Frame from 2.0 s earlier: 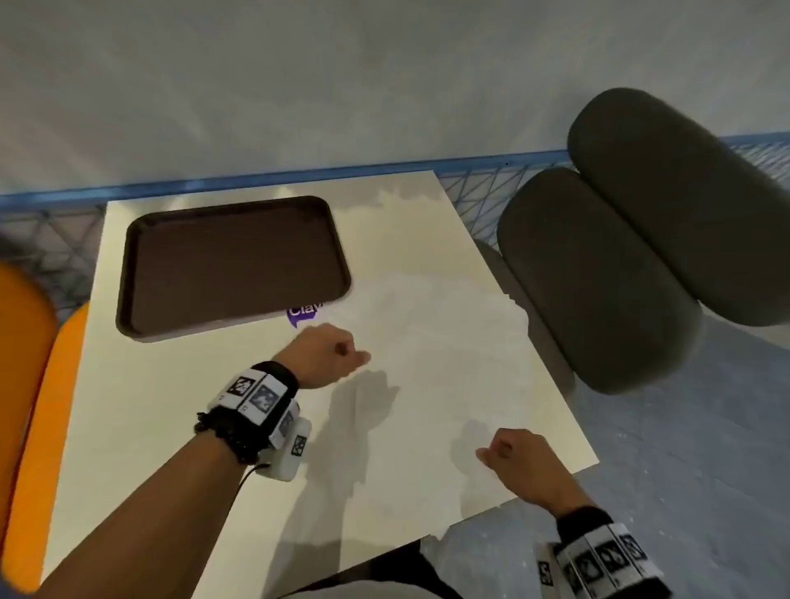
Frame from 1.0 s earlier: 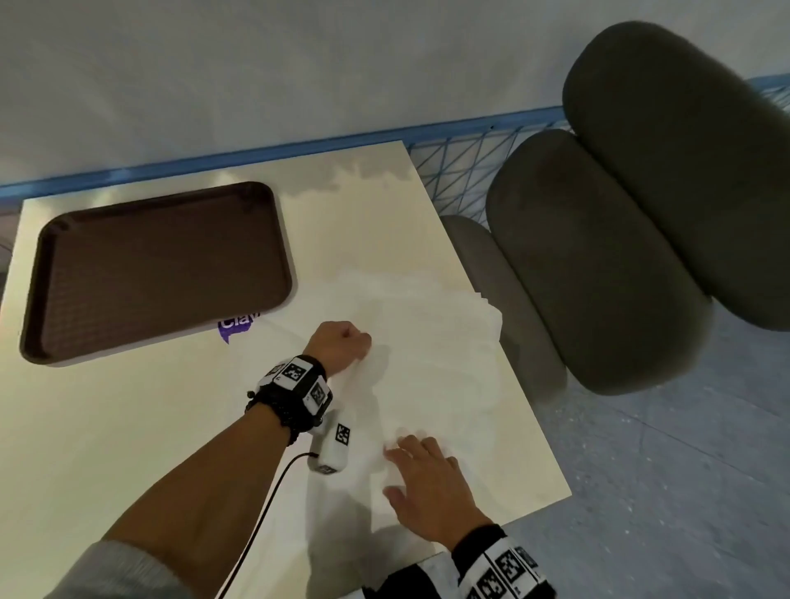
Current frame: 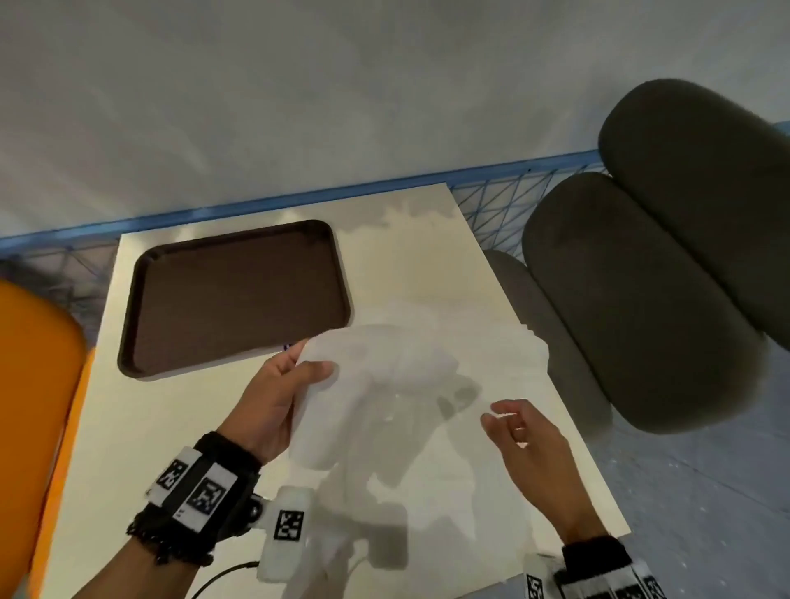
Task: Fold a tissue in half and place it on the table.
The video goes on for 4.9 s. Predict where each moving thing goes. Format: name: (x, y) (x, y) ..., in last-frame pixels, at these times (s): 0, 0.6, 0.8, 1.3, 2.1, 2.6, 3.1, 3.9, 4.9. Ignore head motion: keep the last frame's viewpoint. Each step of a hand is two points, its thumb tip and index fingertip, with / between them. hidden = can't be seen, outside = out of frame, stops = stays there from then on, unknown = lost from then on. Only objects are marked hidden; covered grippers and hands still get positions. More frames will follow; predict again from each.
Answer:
white tissue: (364, 385) (271, 425) (266, 433) (261, 439) (160, 543) outside (170, 558) (133, 477) (133, 477)
white tissue: hidden hidden hidden hidden hidden hidden hidden (395, 396) (399, 380)
left hand: (342, 377)/(353, 349) (180, 401)/(183, 381) (171, 406)/(203, 365) (119, 440)/(180, 384) (153, 528)/(185, 465) (96, 523)/(104, 522) (132, 531)/(153, 510) (183, 474)/(128, 447) (302, 416)/(289, 383)
right hand: (482, 417)/(489, 410) (345, 389)/(336, 368) (353, 390)/(340, 367) (385, 418)/(354, 409) (214, 494)/(228, 498) (308, 525)/(321, 482) (201, 504)/(248, 509) (397, 408)/(426, 404) (435, 398)/(449, 401)

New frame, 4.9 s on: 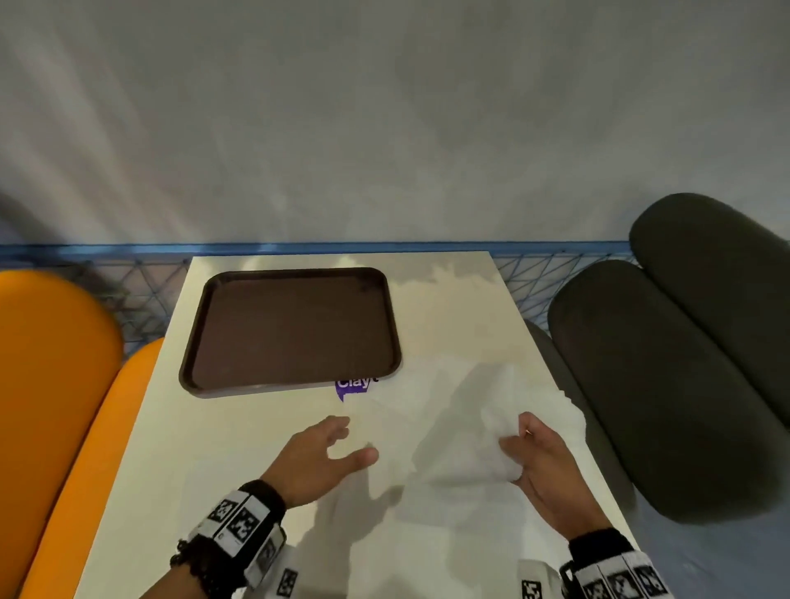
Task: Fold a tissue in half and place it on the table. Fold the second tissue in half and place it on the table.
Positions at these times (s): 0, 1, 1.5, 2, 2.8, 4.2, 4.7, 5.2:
white tissue: (467, 426) (499, 479) (447, 488) (389, 504) (253, 498) (242, 455) stops
left hand: (378, 449)/(354, 416) (439, 433)/(450, 423) (354, 374)/(389, 426) (403, 504)/(415, 477) (208, 490)/(206, 499) (183, 453)/(179, 459) (238, 468)/(241, 454) (411, 462)/(410, 454)
right hand: (499, 449)/(513, 453) (557, 483)/(541, 450) (539, 493)/(529, 501) (401, 505)/(402, 507) (309, 475)/(331, 484) (291, 430)/(304, 445) (287, 454)/(289, 441) (483, 473)/(500, 458)

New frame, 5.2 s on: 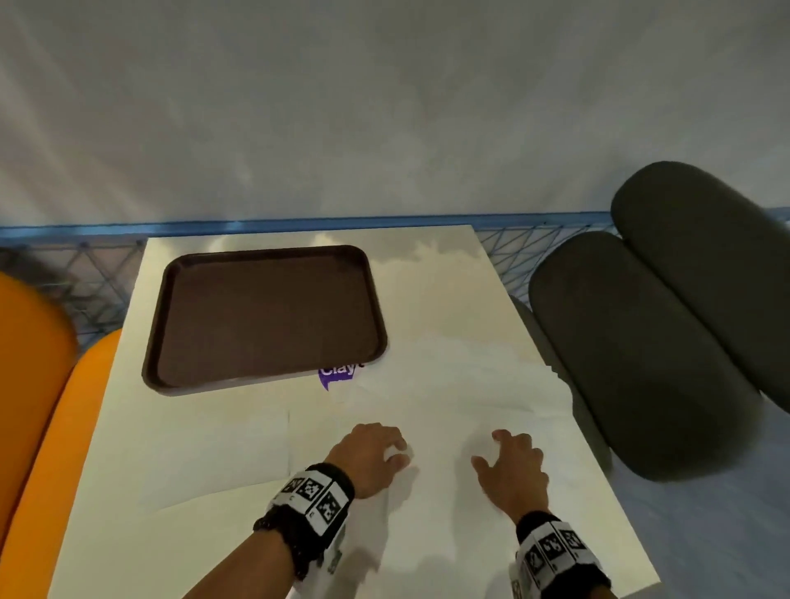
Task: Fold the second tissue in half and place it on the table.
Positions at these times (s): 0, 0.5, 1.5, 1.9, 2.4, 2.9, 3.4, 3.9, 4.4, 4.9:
white tissue: (438, 432) (438, 432) (446, 415) (396, 432) (325, 524) (271, 547) (216, 462) (213, 453) (243, 462) (243, 462)
left hand: (404, 451)/(402, 442) (445, 452)/(434, 434) (485, 419)/(474, 401) (428, 410)/(421, 412) (354, 502)/(347, 488) (229, 539)/(243, 514) (160, 454)/(163, 461) (168, 450)/(149, 458) (217, 457)/(209, 440) (416, 507)/(409, 467)
right hand: (476, 455)/(492, 438) (514, 414)/(517, 397) (510, 420)/(486, 397) (433, 422)/(426, 420) (351, 518)/(405, 526) (261, 523)/(318, 516) (267, 437)/(278, 443) (277, 417)/(293, 415) (299, 425)/(305, 423) (427, 413)/(463, 409)

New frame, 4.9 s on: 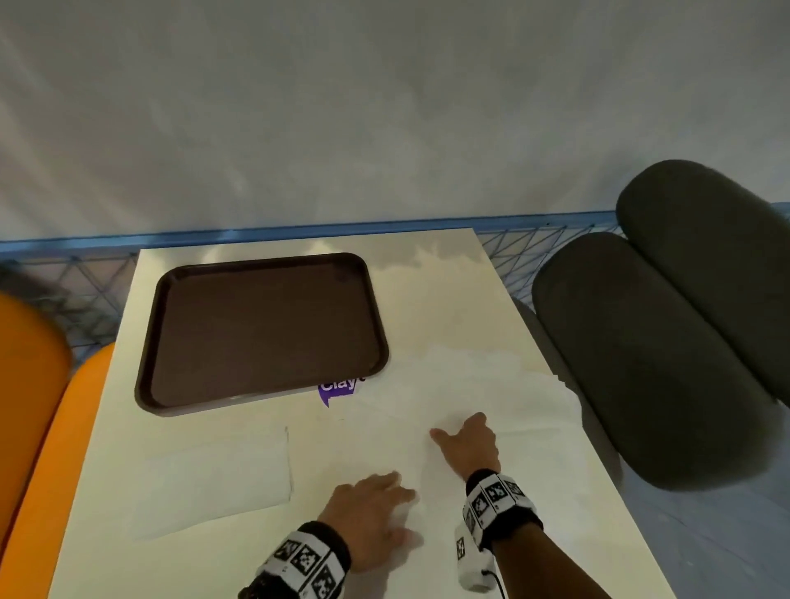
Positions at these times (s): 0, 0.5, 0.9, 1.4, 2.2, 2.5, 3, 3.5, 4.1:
white tissue: (413, 445) (442, 428) (528, 422) (527, 441) (448, 436) (424, 463) (412, 508) (352, 524) outside
left hand: (423, 534)/(415, 488) (404, 446)/(391, 434) (462, 394)/(438, 391) (482, 416)/(475, 389) (338, 427)/(368, 379) (328, 403)/(350, 418) (420, 472)/(433, 432) (368, 463)/(363, 458) outside/(237, 553)
right hand: (433, 428)/(469, 423) (469, 433)/(487, 433) (553, 396)/(566, 376) (600, 431)/(567, 371) (539, 439)/(514, 399) (533, 429)/(533, 446) (440, 465)/(419, 411) (461, 480)/(457, 489) (259, 587)/(320, 592)

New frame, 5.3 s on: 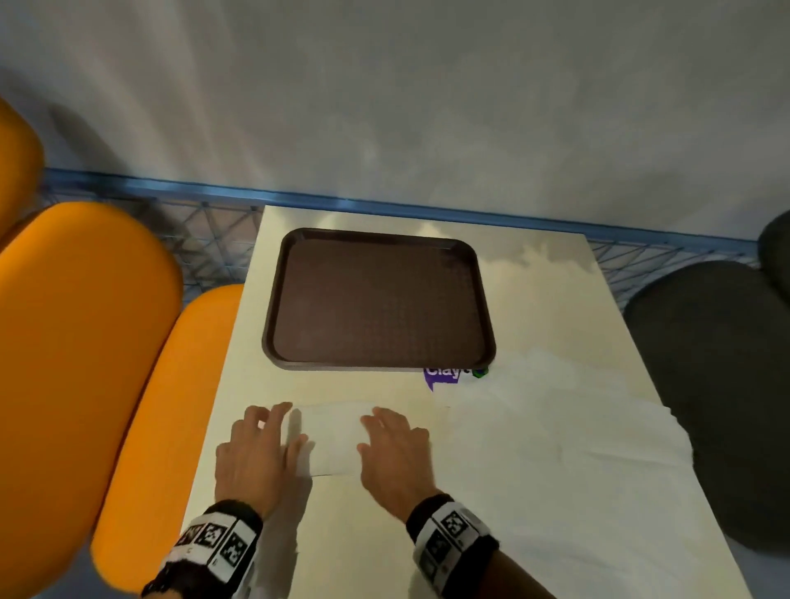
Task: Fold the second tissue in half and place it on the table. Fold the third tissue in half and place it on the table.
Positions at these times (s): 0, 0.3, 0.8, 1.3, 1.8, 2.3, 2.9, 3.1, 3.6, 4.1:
white tissue: hidden hidden (592, 506) (645, 528) outside outside outside outside outside outside
left hand: (303, 438)/(287, 415) (333, 452)/(318, 436) (573, 553)/(559, 525) (567, 573)/(553, 541) (771, 516)/(690, 470) (738, 433)/(739, 372) (764, 450)/(725, 430) outside/(750, 453) outside outside/(788, 565)
right hand: (362, 441)/(365, 418) (379, 454)/(376, 433) (620, 484)/(622, 467) (652, 496)/(682, 503) outside outside outside outside outside/(742, 510) (711, 570)/(692, 560)

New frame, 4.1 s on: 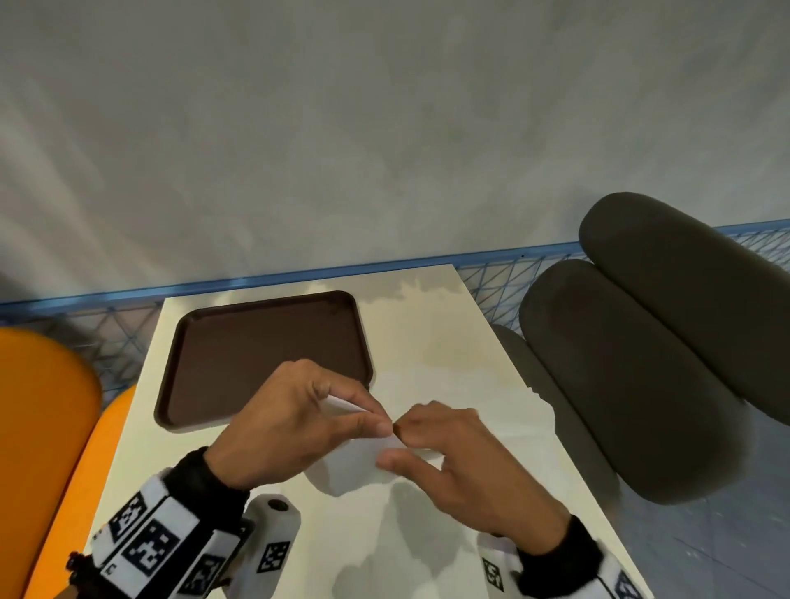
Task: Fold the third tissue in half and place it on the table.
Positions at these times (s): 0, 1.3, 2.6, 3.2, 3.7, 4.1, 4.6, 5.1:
white tissue: (352, 457) (210, 481) (225, 482) (225, 482) (225, 482) hidden hidden hidden
white tissue: hidden hidden (445, 525) (477, 502) (434, 479) (378, 414) (364, 406) (402, 437)
left hand: (394, 427)/(393, 430) (164, 496)/(153, 517) (421, 523)/(424, 502) (440, 489)/(420, 417) (414, 423)/(403, 434) (340, 376)/(347, 379) (315, 365)/(328, 365) (374, 422)/(386, 326)
right hand: (378, 456)/(396, 462) (268, 462)/(269, 475) (471, 511)/(501, 492) (498, 470)/(504, 476) (484, 454)/(489, 458) (424, 414)/(417, 401) (424, 381)/(414, 386) (418, 399)/(418, 416)

